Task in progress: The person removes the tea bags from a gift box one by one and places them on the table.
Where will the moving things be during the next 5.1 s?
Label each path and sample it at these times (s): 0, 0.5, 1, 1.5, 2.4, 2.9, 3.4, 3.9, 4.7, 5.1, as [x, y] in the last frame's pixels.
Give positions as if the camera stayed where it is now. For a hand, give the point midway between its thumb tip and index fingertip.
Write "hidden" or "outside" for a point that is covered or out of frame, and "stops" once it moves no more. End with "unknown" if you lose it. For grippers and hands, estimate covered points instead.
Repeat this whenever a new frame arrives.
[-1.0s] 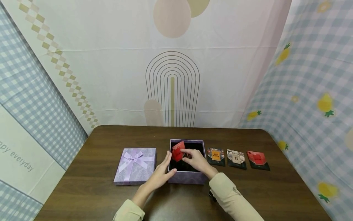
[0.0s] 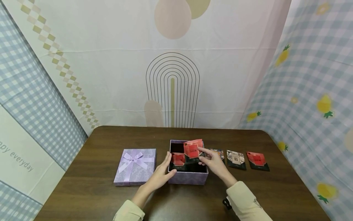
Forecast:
red and black tea bag: [194, 151] [209, 154] [223, 163] [219, 178] [218, 177] [216, 177] [214, 167] stops
right hand: [199, 152] [217, 156] [232, 166] [228, 179] [227, 182] [225, 174] [211, 155] [193, 152] [183, 157] [183, 162]

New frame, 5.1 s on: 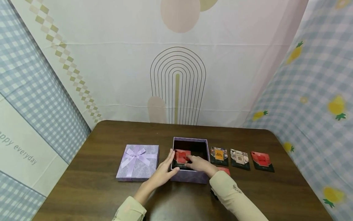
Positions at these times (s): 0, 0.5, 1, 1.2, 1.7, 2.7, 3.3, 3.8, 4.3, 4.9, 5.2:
red and black tea bag: [183, 158] [182, 159] [182, 158] [182, 156] [181, 155] [189, 147] [204, 148] [217, 155] [229, 160] [241, 173] [246, 180]
right hand: [186, 160] [186, 160] [186, 157] [187, 155] [183, 157] [194, 148] [212, 150] [225, 157] [237, 162] [249, 175] [254, 183]

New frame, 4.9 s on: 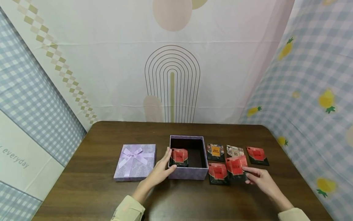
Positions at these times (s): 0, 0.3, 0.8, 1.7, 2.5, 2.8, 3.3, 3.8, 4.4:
red and black tea bag: [237, 168] [242, 175] stops
right hand: [245, 169] [251, 177] [251, 178] [252, 179] [209, 149] [193, 147] [182, 151] [183, 158] [181, 153]

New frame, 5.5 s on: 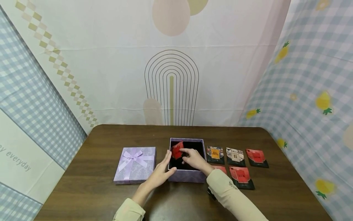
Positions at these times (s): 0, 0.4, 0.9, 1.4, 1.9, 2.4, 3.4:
red and black tea bag: [178, 152] [180, 149] [192, 144] [209, 148] [235, 155] [253, 163] [264, 178]
right hand: [182, 153] [185, 149] [199, 146] [217, 151] [243, 159] [259, 166] [273, 180]

